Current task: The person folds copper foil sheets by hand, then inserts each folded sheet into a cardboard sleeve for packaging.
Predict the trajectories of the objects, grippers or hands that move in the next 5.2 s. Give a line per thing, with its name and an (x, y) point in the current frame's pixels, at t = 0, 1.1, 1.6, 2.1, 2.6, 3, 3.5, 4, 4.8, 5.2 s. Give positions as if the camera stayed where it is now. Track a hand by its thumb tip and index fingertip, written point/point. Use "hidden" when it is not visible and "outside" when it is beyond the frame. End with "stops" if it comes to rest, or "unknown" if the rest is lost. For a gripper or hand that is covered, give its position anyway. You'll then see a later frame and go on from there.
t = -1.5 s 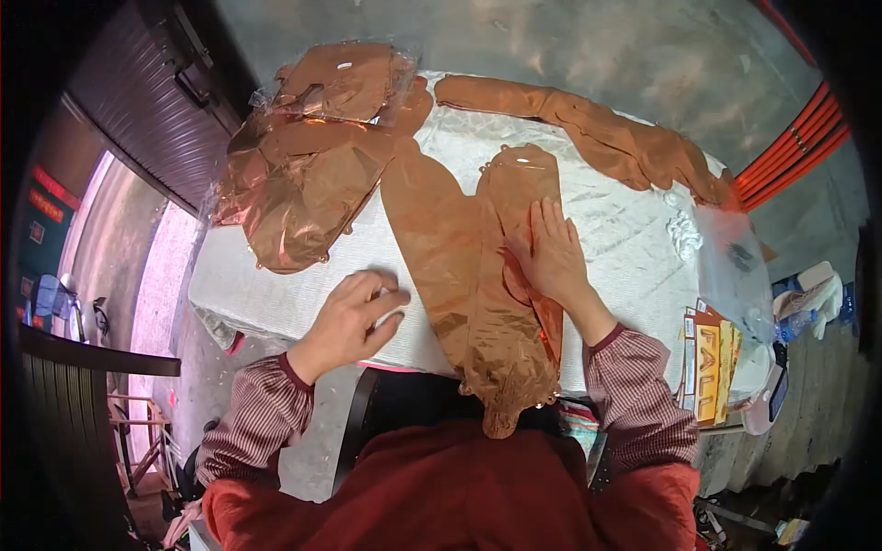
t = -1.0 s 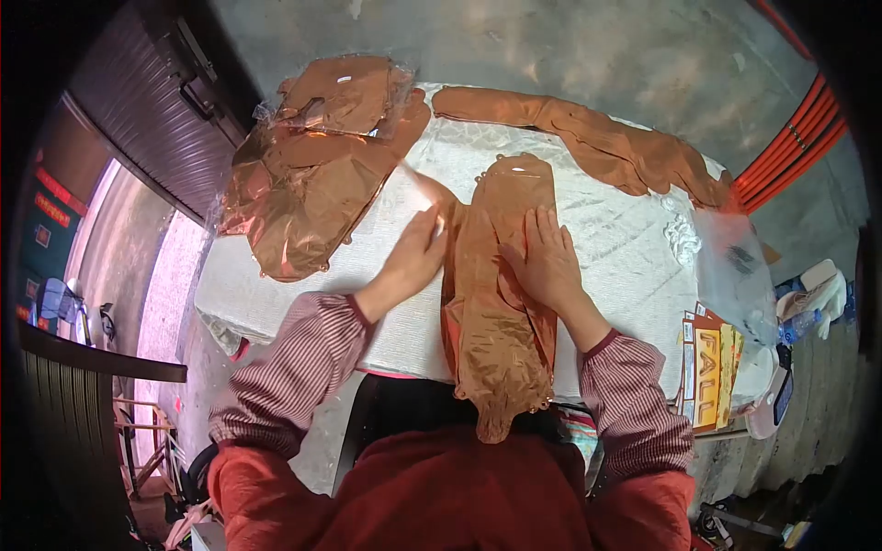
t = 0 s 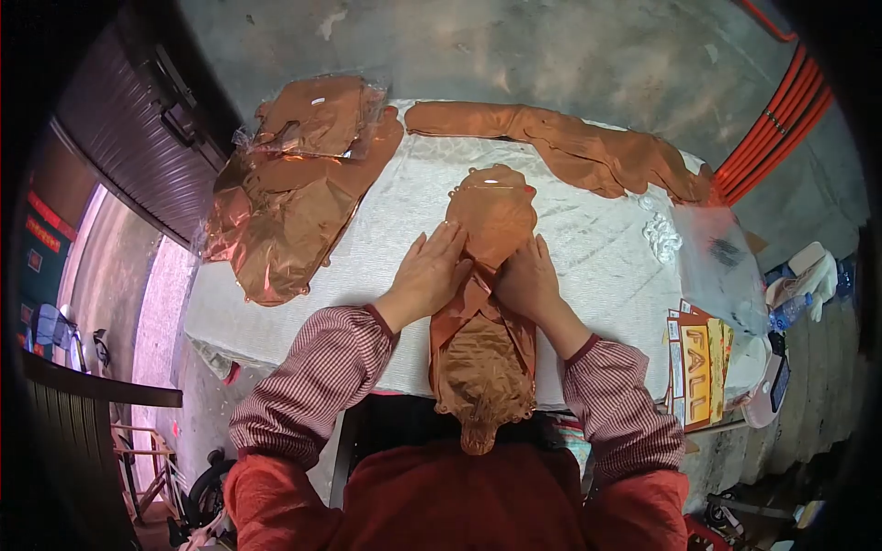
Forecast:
left hand: (465, 266)/(462, 229) (480, 270)/(471, 223) (484, 274)/(470, 224) (485, 281)/(475, 226) (483, 295)/(465, 235) (433, 346)/(432, 327) (416, 363)/(412, 348) (465, 325)/(463, 271) (520, 387)/(558, 333) (487, 471)/(530, 422)
right hand: (490, 267)/(496, 240) (495, 270)/(499, 234) (498, 264)/(506, 242) (485, 198)/(487, 172) (474, 218)/(480, 185) stops

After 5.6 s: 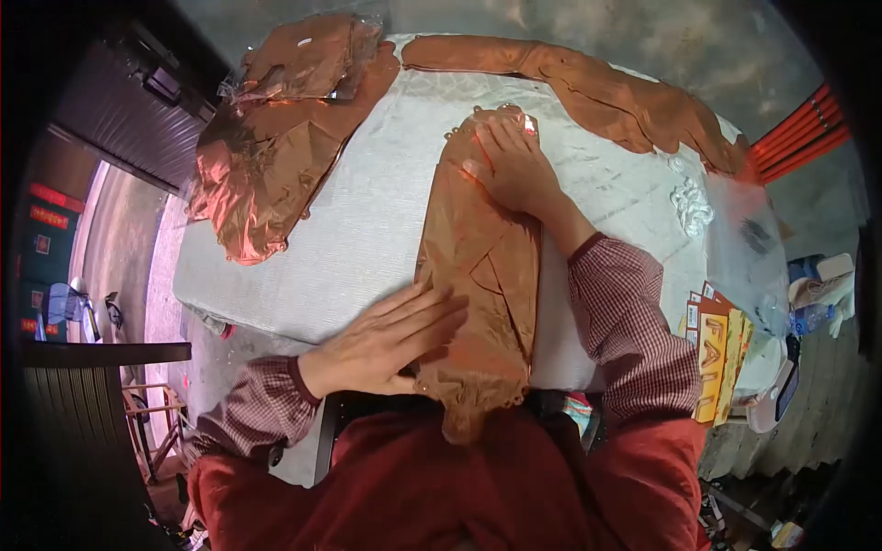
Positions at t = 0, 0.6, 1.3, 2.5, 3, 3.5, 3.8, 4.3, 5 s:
copper foil sheet: (480, 269) (482, 256) (479, 237) (489, 178) (478, 242) (481, 239) (481, 233) (478, 231) (475, 227)
left hand: (430, 371)/(452, 310) (440, 303)/(470, 278) (451, 285)/(491, 263) (456, 191)/(464, 203) (446, 257)/(464, 268) (442, 256)/(435, 274) (441, 246)/(443, 264) (442, 245)/(443, 264) (424, 214)/(418, 208)
right hand: (469, 164)/(484, 126) (469, 165)/(482, 126) (570, 298)/(555, 230) (531, 192)/(527, 201) (517, 275)/(506, 265) (520, 288)/(514, 274) (528, 277)/(524, 264) (485, 290)/(500, 234) (482, 292)/(500, 233)

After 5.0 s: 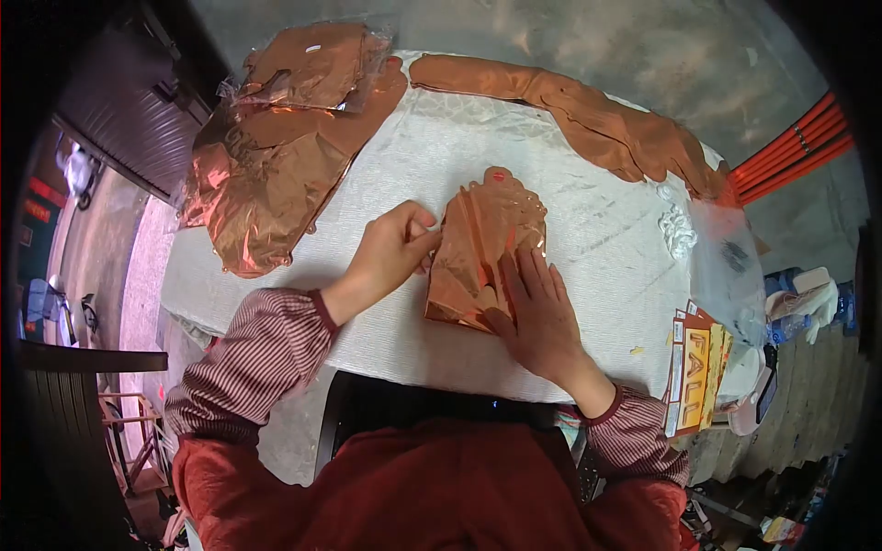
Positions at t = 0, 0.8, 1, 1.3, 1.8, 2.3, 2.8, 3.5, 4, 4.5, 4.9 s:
left hand: (438, 236)/(430, 229) (445, 230)/(449, 227) (453, 249)/(459, 219) (455, 266)/(457, 215) (448, 262)/(455, 215) (433, 294)/(431, 232) (431, 310)/(450, 268) (453, 347)/(438, 277) (477, 378)/(478, 304) (479, 377)/(477, 306) (475, 312)/(471, 248)
right hand: (492, 313)/(510, 257) (492, 313)/(512, 256) (491, 312)/(512, 257) (493, 313)/(513, 256) (469, 253)/(464, 211) (462, 261)/(464, 214) (464, 260)/(464, 213) (469, 257)/(464, 215) (432, 251)/(438, 184) (515, 203)/(517, 155) (482, 298)/(486, 246)

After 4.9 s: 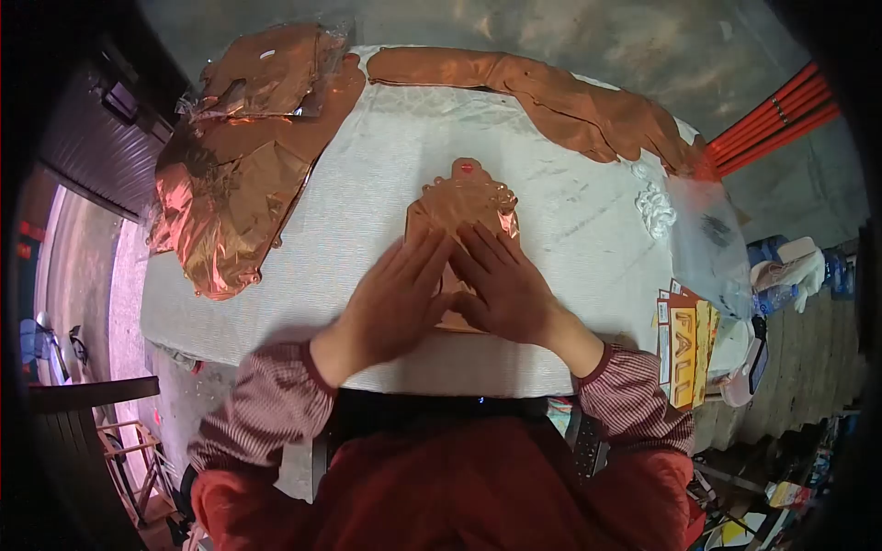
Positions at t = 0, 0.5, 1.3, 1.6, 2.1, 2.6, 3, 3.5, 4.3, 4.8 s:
copper foil sheet: (462, 241) (471, 256) (467, 169) (468, 350) (474, 362) (473, 329) (474, 329) (474, 329) (472, 331) (471, 323)
left hand: (449, 313)/(440, 248) (449, 296)/(432, 226) (408, 207)/(400, 192) (413, 321)/(433, 291) (421, 393)/(455, 373) (437, 386)/(439, 374) (443, 344)/(430, 346) (443, 337)/(427, 339) (440, 396)/(441, 361) (422, 368)/(426, 358)
right hand: (456, 298)/(455, 244) (518, 224)/(535, 185) (498, 190)/(491, 182) (513, 347)/(495, 325) (528, 395)/(506, 364) (529, 381)/(532, 354) (532, 349)/(555, 312) (469, 401)/(501, 343) (482, 394)/(503, 347) (500, 359)/(500, 337)

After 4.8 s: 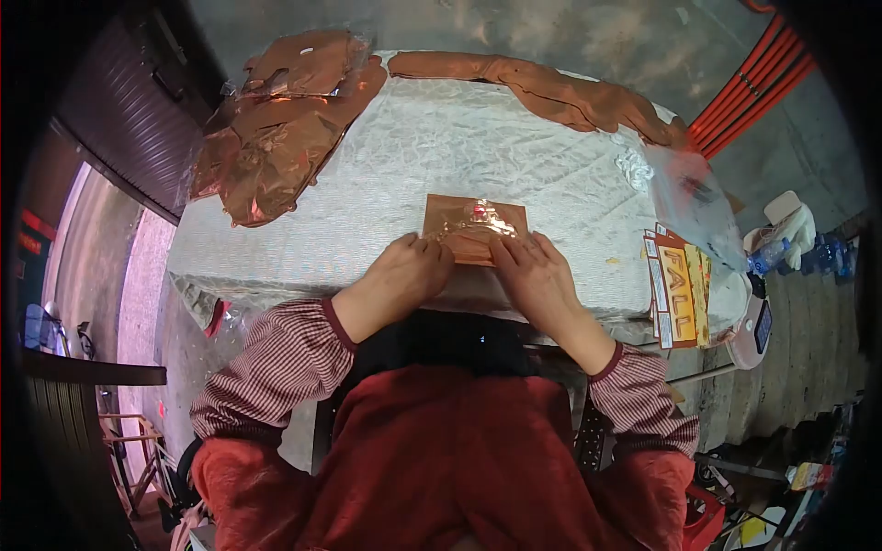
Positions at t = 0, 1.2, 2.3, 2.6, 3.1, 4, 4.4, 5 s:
copper foil sheet: (474, 230) (476, 304) (482, 317) (481, 309) (483, 312) (481, 318) (486, 325) (485, 329)
stack of yellow FALL cards: (677, 287) (677, 287) (669, 282) (663, 283) (662, 280) (664, 267) stops
left hand: (432, 272)/(436, 263) (456, 316)/(479, 298) (475, 329)/(475, 330) (472, 327)/(472, 328) (473, 334)/(476, 333) (474, 344)/(481, 323) (481, 350)/(491, 328) (483, 355)/(491, 330)
right hand: (501, 268)/(499, 244) (527, 313)/(510, 322) (696, 322)/(706, 321) (683, 333)/(687, 321) (667, 345)/(680, 315) (670, 325)/(679, 299) (672, 323)/(680, 297) (676, 295)/(691, 281)

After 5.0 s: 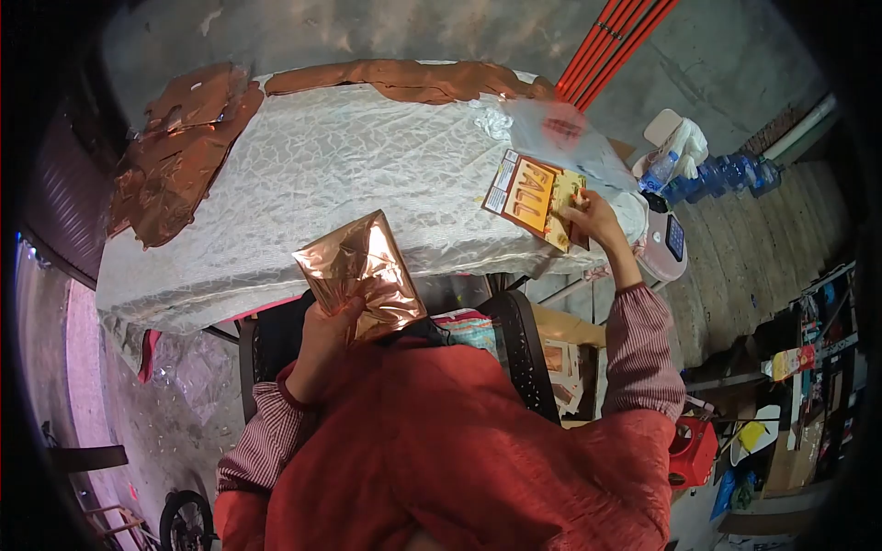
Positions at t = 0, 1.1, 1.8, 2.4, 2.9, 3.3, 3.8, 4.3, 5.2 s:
copper foil sheet: (361, 275) (355, 276) (362, 280) (358, 281) (359, 282) (359, 282) (356, 284) (354, 267) (343, 173)
FALL cardboard sleeve card: hidden hidden (527, 206) (524, 205) (522, 203) (521, 202) (512, 215) (575, 139) (377, 188)
left hand: (363, 297)/(370, 278) (360, 299)/(369, 283) (362, 302)/(368, 287) (359, 303)/(364, 290) (357, 306)/(364, 288) (358, 305)/(366, 289) (354, 305)/(363, 288) (349, 296)/(357, 278) (340, 188)/(336, 194)
right hand: (556, 214)/(572, 202) (576, 195)/(579, 191) (551, 265)/(532, 217) (536, 248)/(535, 214) (538, 248)/(533, 214) (527, 238)/(531, 214) (534, 224)/(535, 217) (620, 149)/(615, 139) (426, 140)/(428, 142)

